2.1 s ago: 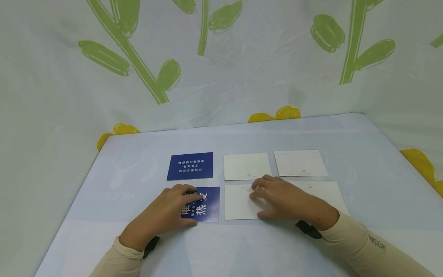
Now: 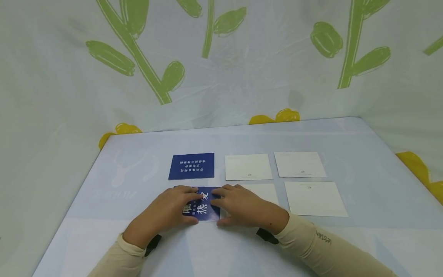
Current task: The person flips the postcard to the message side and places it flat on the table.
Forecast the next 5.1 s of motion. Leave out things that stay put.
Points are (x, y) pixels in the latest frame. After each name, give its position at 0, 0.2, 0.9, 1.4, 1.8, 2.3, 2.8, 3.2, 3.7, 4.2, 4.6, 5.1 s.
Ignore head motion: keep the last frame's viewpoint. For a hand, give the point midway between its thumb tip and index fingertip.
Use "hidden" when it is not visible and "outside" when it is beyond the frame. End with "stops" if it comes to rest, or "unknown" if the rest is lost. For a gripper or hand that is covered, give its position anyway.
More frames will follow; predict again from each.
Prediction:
blue postcard with large white characters: (196, 205) (196, 204) (196, 204) (196, 203) (196, 202) (195, 202) (195, 200) (195, 199) (195, 197) (196, 195) stops
left hand: (199, 210) (198, 210) (198, 210) (198, 210) (198, 210) (196, 210) (192, 210) (191, 207) (190, 204) (187, 202) (187, 200) (188, 197)

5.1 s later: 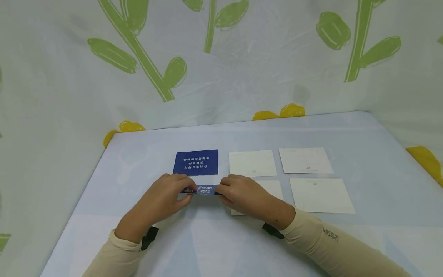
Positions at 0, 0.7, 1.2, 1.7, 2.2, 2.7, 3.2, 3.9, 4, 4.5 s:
left hand: (191, 195) (186, 187) (185, 183) (184, 180) (184, 181) (186, 183) (186, 185) (189, 190) stops
right hand: (216, 196) (216, 192) (214, 190) (213, 185) (213, 184) (213, 187) (213, 188) stops

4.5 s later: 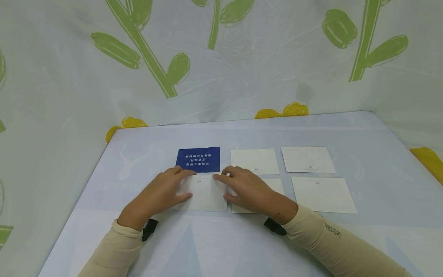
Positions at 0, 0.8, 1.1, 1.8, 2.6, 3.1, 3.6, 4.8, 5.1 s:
left hand: (191, 187) (192, 188) (193, 189) (193, 190) (193, 190) (193, 191) (193, 192) (197, 174) (198, 166)
right hand: (216, 188) (219, 197) (219, 198) stops

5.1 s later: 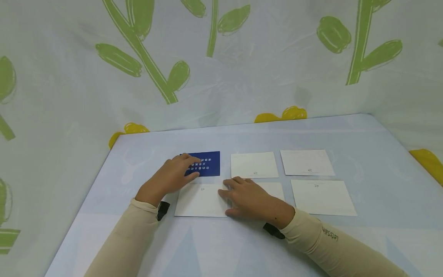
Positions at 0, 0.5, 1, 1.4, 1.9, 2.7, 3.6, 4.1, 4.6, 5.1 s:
left hand: (198, 169) (196, 162) (195, 162) (195, 163) (195, 163) (197, 164) (198, 164) (197, 163) (193, 162) (193, 161)

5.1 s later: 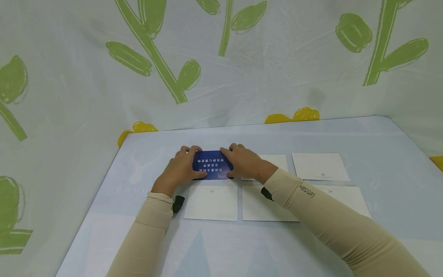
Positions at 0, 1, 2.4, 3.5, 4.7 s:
left hand: (202, 162) (194, 158) (192, 158) (192, 163) (197, 173)
right hand: (221, 163) (221, 152) (227, 154) (229, 162) (227, 173)

